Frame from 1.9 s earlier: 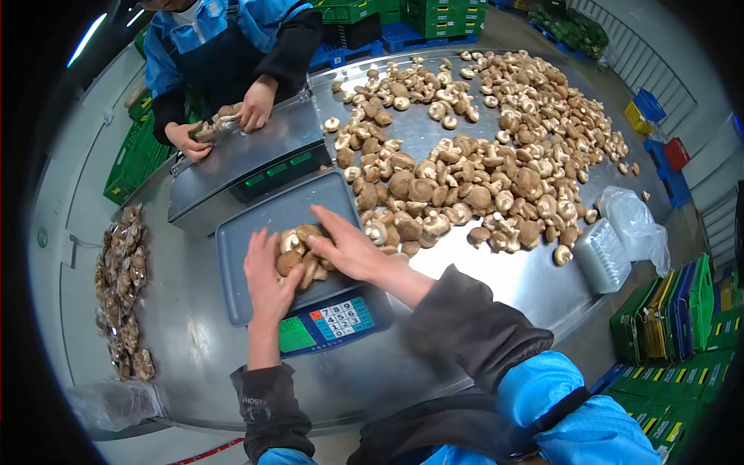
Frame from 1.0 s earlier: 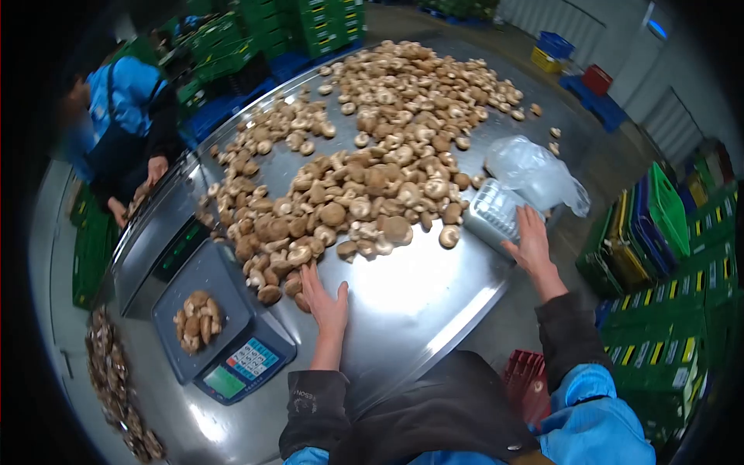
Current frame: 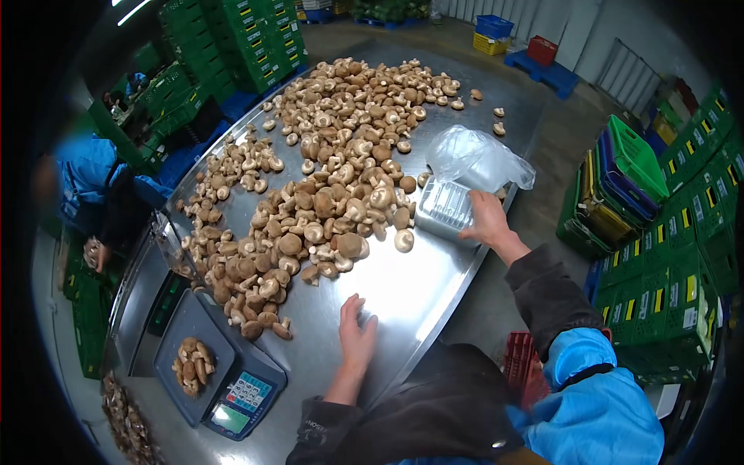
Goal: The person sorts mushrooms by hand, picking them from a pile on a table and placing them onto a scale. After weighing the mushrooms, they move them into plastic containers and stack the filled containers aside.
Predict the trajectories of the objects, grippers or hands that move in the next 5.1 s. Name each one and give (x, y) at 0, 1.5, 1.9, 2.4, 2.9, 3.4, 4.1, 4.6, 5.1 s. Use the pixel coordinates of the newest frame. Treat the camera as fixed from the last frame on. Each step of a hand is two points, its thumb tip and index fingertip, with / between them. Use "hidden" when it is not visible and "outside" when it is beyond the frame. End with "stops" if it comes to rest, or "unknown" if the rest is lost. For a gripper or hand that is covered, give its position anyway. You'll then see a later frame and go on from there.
clear plastic mushroom tray: (449, 206) (330, 238) (331, 260) (245, 312) (199, 358) (198, 367) stops
round brown mushroom: hidden hidden hidden hidden hidden (174, 322) (174, 325) (211, 356) (211, 356)
flat-capped brown mushroom: hidden hidden hidden (212, 320) (178, 363) (177, 369) (174, 375) (178, 370) (178, 370)
large brown mushroom: hidden hidden hidden hidden hidden hidden hidden (229, 338) (284, 343)
left hand: (373, 319)/(364, 302) (314, 264)/(312, 252) (313, 286)/(310, 274) (235, 355)/(224, 336) (200, 394)/(193, 379) (170, 377)/(160, 368) (171, 380)/(167, 373) (173, 380)/(170, 372) (165, 389)/(162, 381)
right hand: (463, 234)/(471, 194) (358, 224)/(355, 219) (359, 247)/(360, 244) (274, 298)/(275, 278) (221, 351)/(212, 327) (200, 347)/(189, 320) (182, 333)/(168, 315) (240, 331)/(228, 316) (302, 342)/(287, 326)

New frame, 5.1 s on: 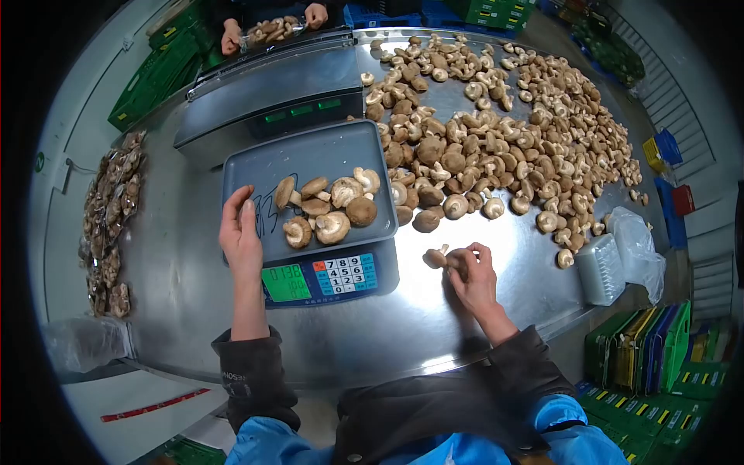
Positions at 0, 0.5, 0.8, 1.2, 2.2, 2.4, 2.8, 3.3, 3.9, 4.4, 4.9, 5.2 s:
clear plastic mushroom tray: hidden hidden hidden hidden hidden hidden (605, 262) (605, 262) (581, 264) (464, 290) (469, 174) (467, 171)
large brown mushroom: (436, 258) (348, 197) (327, 202) (327, 202) (327, 202) (327, 202) hidden hidden hidden hidden hidden hidden
small brown mushroom: hidden (453, 231) (453, 231) (451, 235) (428, 303) (472, 297) hidden hidden hidden hidden hidden hidden
left hand: (247, 202)/(248, 188) (292, 199)/(289, 182) (307, 202)/(288, 181) (241, 199)/(248, 183) (407, 299)/(410, 288) (437, 283)/(439, 277) (478, 320)/(493, 307) (506, 258)/(511, 236) (510, 287)/(503, 266) (437, 293)/(434, 290) (441, 181)/(443, 177) (440, 179)/(441, 174)
right hand: (456, 272)/(461, 248) (359, 221)/(348, 180) (357, 220)/(357, 181) (456, 248)/(457, 224) (438, 314)/(442, 275) (550, 279)/(569, 258) (598, 292)/(622, 270) (599, 293)/(624, 268) (599, 281)/(599, 269) (499, 291)/(492, 277) (500, 188)/(496, 182) (498, 187)/(496, 180)

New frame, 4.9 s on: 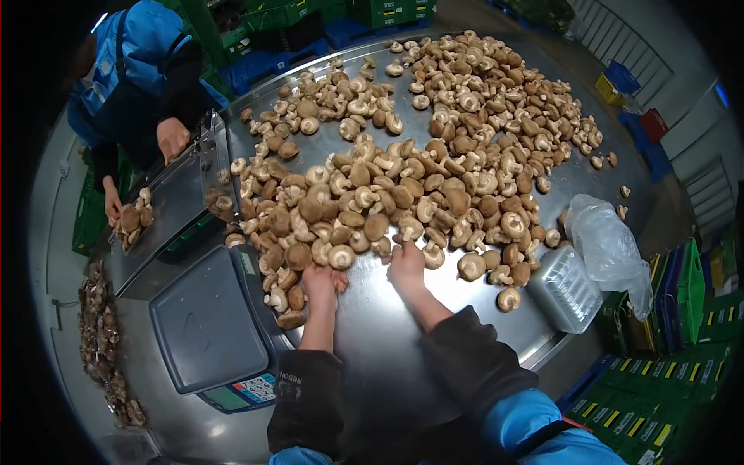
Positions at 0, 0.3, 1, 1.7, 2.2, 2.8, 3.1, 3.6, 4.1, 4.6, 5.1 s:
clear plastic mushroom tray: (358, 242) (354, 242) (290, 297) (235, 328) (135, 224) stops
long-stemmed mushroom: hidden hidden hidden hidden hidden (289, 329) (285, 335) (205, 366) (207, 372) (207, 372) hidden
left hand: (328, 264)/(330, 257) (325, 263)/(326, 256) (245, 356)/(240, 332) (190, 366)/(190, 354) (177, 346)/(175, 320) (166, 346)/(170, 323) (169, 355)/(164, 329) (230, 373)/(188, 333) (230, 376)/(182, 337) (196, 413)/(169, 390) (242, 423)/(221, 396)
right hand: (396, 249)/(393, 240) (394, 248)/(394, 236) (328, 326)/(331, 295) (277, 335)/(268, 308) (299, 332)/(287, 306) (297, 341)/(280, 309) (280, 343)/(283, 311) (223, 391)/(195, 347) (221, 376)/(203, 332) (488, 316)/(491, 315) (556, 304)/(582, 268)

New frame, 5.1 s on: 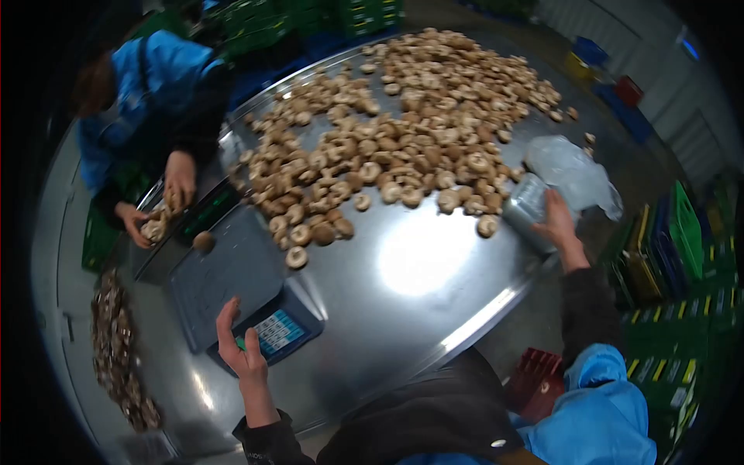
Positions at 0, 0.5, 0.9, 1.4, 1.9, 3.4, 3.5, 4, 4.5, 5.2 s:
clear plastic mushroom tray: (532, 209) (541, 204) (477, 281) (462, 223) (443, 173) (230, 284) stops
small pale mushroom: hidden hidden hidden hidden hidden (327, 219) (342, 232) (317, 350) (203, 326) (207, 313)
brown mushroom: hidden hidden hidden hidden hidden hidden hidden (338, 186) (307, 220) (233, 266)
left hand: (253, 329)/(236, 304) (439, 307)/(436, 279) (462, 279)/(460, 277) (441, 230)/(436, 229) (417, 189)/(418, 187) (202, 310)/(198, 302) (217, 313)/(213, 302) (307, 333)/(323, 331) (206, 321)/(196, 311) (183, 301)/(180, 282)
right hand: (534, 227)/(548, 191) (532, 231)/(545, 194) (498, 273)/(492, 262) (491, 218)/(487, 214) (478, 173)/(473, 169) (338, 240)/(333, 212) (346, 239)/(346, 216) (348, 217)/(337, 194) (307, 229)/(305, 205) (234, 275)/(225, 233)

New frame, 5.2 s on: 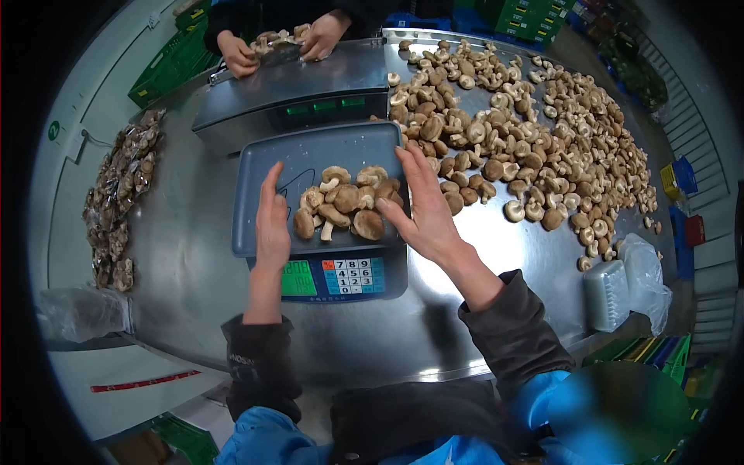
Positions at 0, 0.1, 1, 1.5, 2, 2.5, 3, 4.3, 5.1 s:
clear plastic mushroom tray: hidden hidden hidden hidden (615, 291) (615, 291) (618, 289) (539, 249) (557, 193)
brown mushroom: (387, 192) (384, 194) (340, 193) (349, 198) hidden hidden hidden hidden hidden
left hand: (282, 193)/(279, 166) (292, 182)/(290, 153) (340, 208)/(342, 178) (340, 193)/(337, 157) (312, 192)/(303, 154) (316, 271)/(299, 236) (559, 343)/(578, 305) (522, 239)/(517, 232) (534, 193)/(532, 182)
right hand: (382, 203)/(401, 150) (365, 212)/(387, 154) unknown

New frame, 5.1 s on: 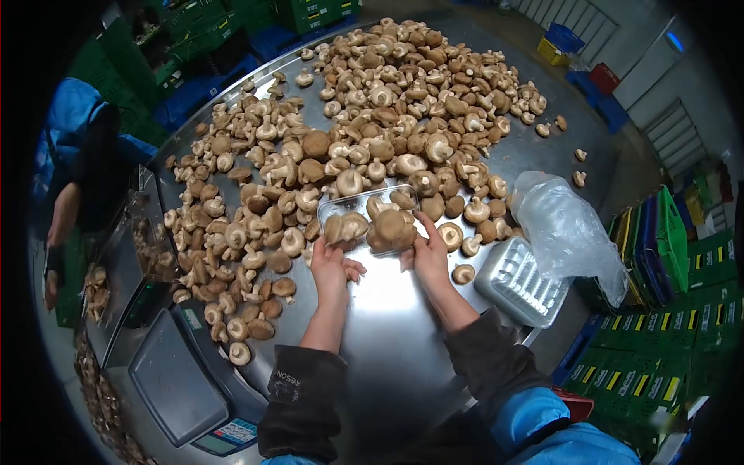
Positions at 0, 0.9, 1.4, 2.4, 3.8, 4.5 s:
clear plastic mushroom tray: (370, 221) (188, 397) (179, 401) stops
small brown mushroom: hidden hidden (241, 313) (172, 436) hidden hidden
tan mushroom: hidden hidden hidden (171, 456) (174, 399) hidden
left hand: (337, 249)/(331, 232) (179, 414)/(181, 413) (172, 429)/(164, 420) (178, 433)/(154, 425) (180, 410)/(160, 391) (249, 449)/(231, 432)
right hand: (417, 238)/(416, 212) (214, 402)/(208, 376) (256, 346)/(236, 321) (182, 457)/(143, 444) (189, 408)/(162, 382) (362, 231)/(363, 215)

